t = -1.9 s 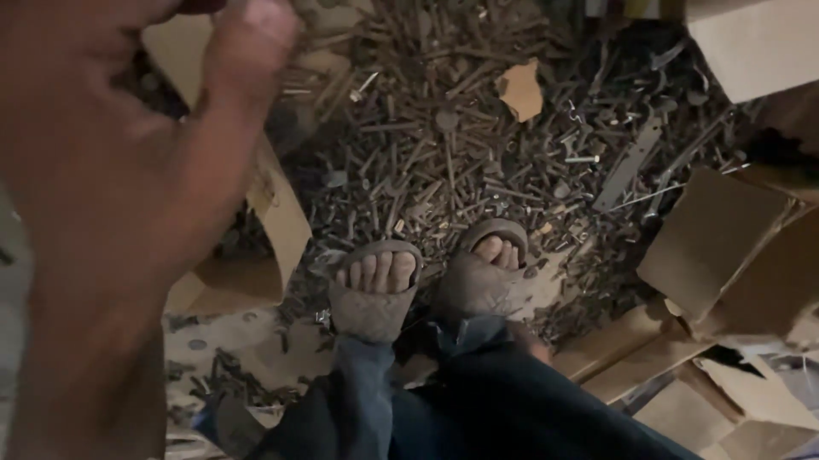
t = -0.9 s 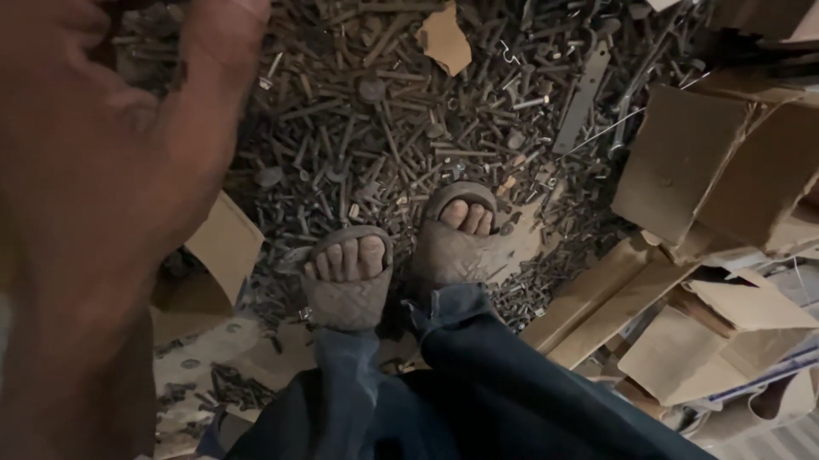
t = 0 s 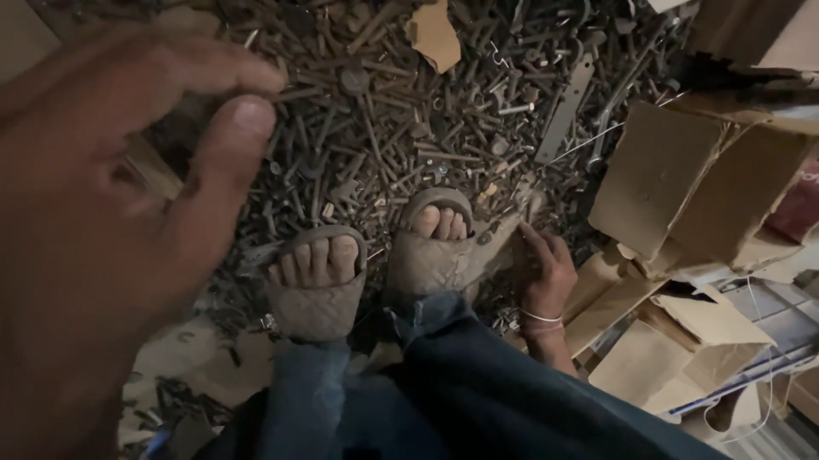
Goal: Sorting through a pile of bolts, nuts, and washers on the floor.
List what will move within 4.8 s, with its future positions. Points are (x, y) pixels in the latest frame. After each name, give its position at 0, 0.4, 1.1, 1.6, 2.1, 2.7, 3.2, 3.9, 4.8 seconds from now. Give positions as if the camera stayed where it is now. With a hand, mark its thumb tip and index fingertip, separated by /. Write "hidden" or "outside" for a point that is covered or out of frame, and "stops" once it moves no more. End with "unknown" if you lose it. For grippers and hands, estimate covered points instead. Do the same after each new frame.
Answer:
handful of small metal fasteners: hidden hidden hidden hidden hidden (256, 164) (257, 171) hidden (289, 181)
left hand: (263, 135)/(253, 84) (260, 124)/(243, 102) (306, 168)/(296, 136) (297, 158)/(285, 125) (295, 158)/(284, 126) (301, 163)/(292, 130) (305, 160)/(296, 133) (366, 179)/(403, 172) (331, 150)/(320, 200)
right hand: (521, 242)/(524, 224) (526, 240)/(538, 232) (460, 177)/(463, 141) (536, 215)/(538, 205) (564, 176)/(570, 164) (478, 169)/(488, 155) (486, 184)/(495, 186) (411, 207)/(409, 193) (465, 163)/(463, 123)

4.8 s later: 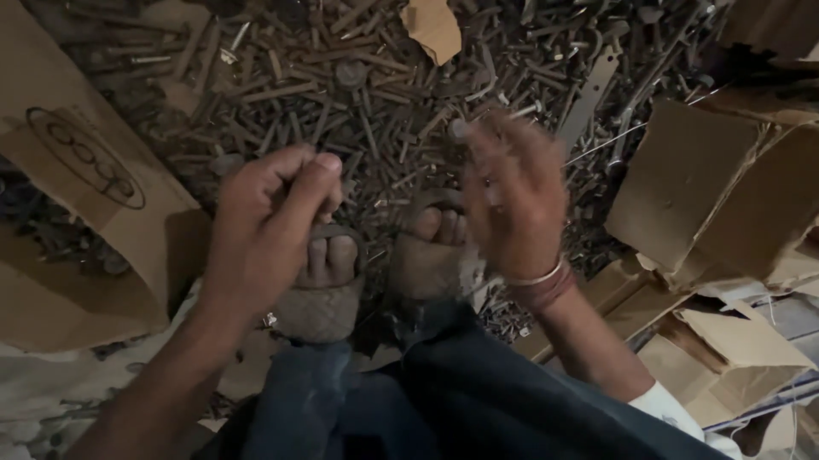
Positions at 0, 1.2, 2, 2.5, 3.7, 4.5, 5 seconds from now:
torn tan cardboard scrap: (433, 29) (433, 29) (433, 29) (433, 29) (433, 29) (433, 29) (348, 36)
handful of small metal fasteners: (284, 194) (286, 191) (287, 190) (307, 200) (311, 190) (306, 194) (301, 191)
left hand: (326, 164)/(316, 213) (327, 166)/(320, 213) (330, 167)/(329, 207) (349, 184)/(352, 209) (342, 179)/(365, 181) (342, 176)/(364, 181) (334, 175)/(356, 180)
right hand: (463, 173)/(460, 135) (475, 82)/(481, 66) (482, 74)/(492, 53) (474, 91)/(488, 85) (495, 118)/(485, 92) (530, 101)/(526, 74) (412, 68)/outside

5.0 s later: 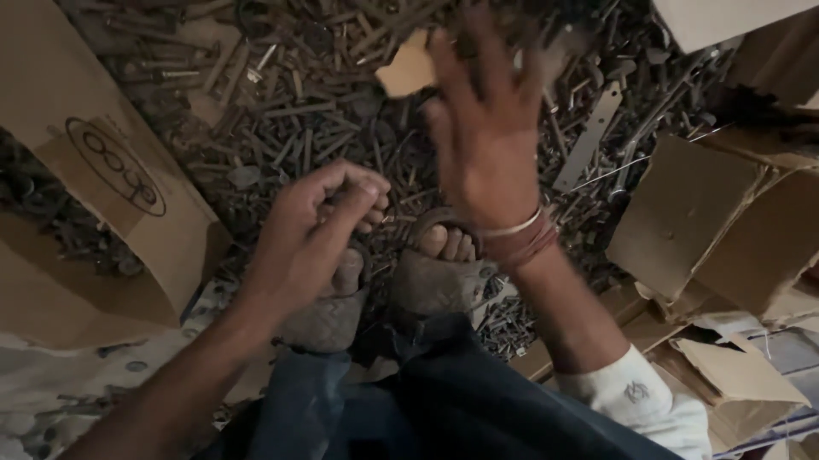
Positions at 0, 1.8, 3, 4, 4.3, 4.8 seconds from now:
handful of small metal fasteners: (333, 201) (320, 195) (311, 190) stops
left hand: (366, 188)/(384, 193) (353, 185)/(373, 186) (340, 175)/(369, 169) (344, 177)/(371, 173) stops

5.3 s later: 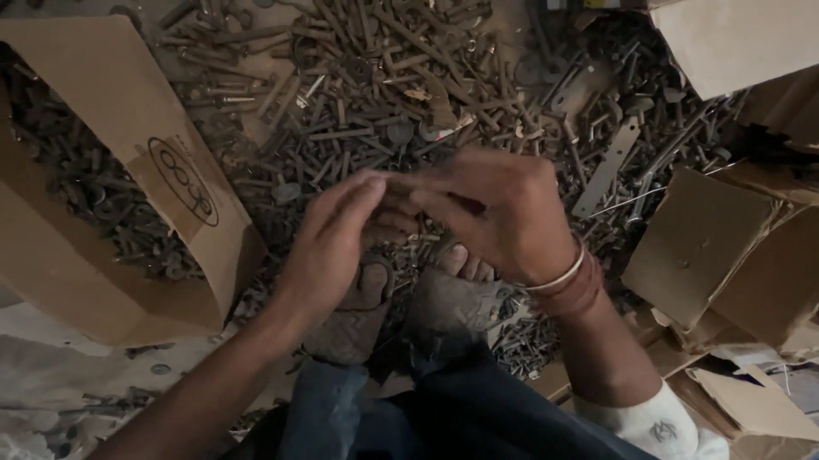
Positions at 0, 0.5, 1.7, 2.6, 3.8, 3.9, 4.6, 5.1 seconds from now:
torn tan cardboard scrap: hidden (400, 130) (382, 180) stops
handful of small metal fasteners: (379, 211) hidden (346, 220) (345, 219) (343, 220) (344, 219) (349, 217) (360, 226)
left hand: (373, 180)/(409, 190) (378, 194)/(401, 202) (377, 207)/(398, 214) (380, 204)/(399, 212) (381, 204)/(398, 214) (382, 203)/(397, 215) (384, 200)/(402, 211) (363, 186)/(393, 189)
right hand: (428, 173)/(433, 166) (423, 125)/(429, 64) (482, 116)/(488, 109) (432, 86)/(429, 68) (412, 83)/(423, 66) (411, 81)/(422, 59) (444, 145)/(455, 127) (498, 151)/(502, 143)

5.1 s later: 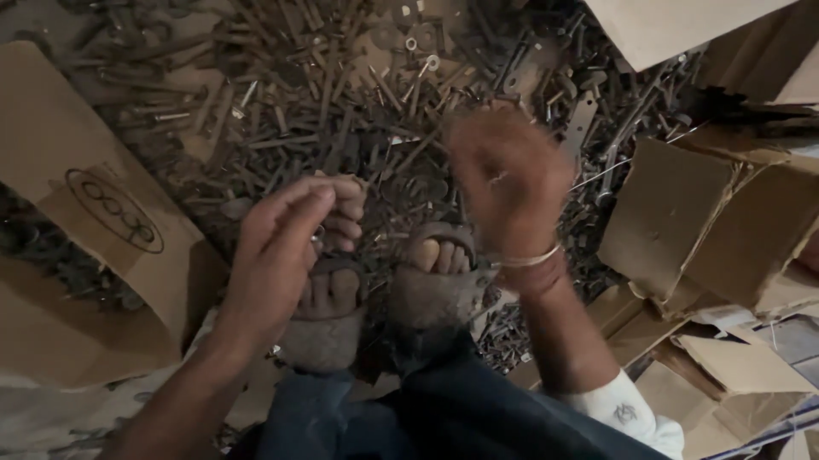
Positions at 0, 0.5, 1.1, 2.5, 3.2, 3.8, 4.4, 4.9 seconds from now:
white cardboard box: (672, 26) (672, 26) (672, 26) (672, 26) (667, 27) outside hidden hidden
red and green wrapper: hidden hidden hidden hidden hidden hidden (498, 18) (450, 107)
left hand: (316, 192)/(351, 191) (330, 201)/(359, 194) (330, 203)/(359, 205) (333, 203)/(360, 200) (333, 202)/(360, 198) (332, 204)/(361, 205) (331, 214)/(359, 206) (326, 214)/(356, 210)
right hand: (452, 141)/(454, 132) (544, 81)/(563, 57) (529, 102)/(542, 103) (515, 118)/(517, 107) (567, 63)/(576, 34) outside (463, 86)/(497, 17) (523, 83)/(533, 50)

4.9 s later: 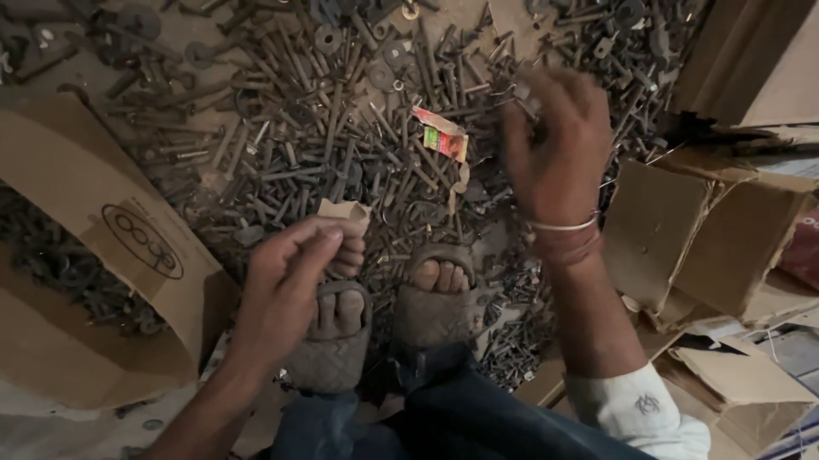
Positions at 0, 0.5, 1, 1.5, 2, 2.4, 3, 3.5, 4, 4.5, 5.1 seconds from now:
left hand: (328, 237)/(356, 232) (332, 236)/(358, 233) (334, 235)/(361, 234) (338, 233)/(364, 229) (336, 231)/(363, 230) (336, 231)/(363, 229) (338, 231)/(363, 227) (340, 231)/(365, 227) (337, 232)/(363, 229) (337, 230)/(364, 231) (347, 230)/(370, 229)
right hand: (509, 111)/(516, 82) (564, 74)/(558, 42) (603, 74)/(630, 36) (501, 153)/(502, 104) (589, 107)/(615, 61) (565, 129)/(583, 92) (550, 143)/(564, 108) (498, 192)/(502, 144) (556, 106)/(563, 85) (548, 98)/(556, 81) (518, 174)/(525, 172)

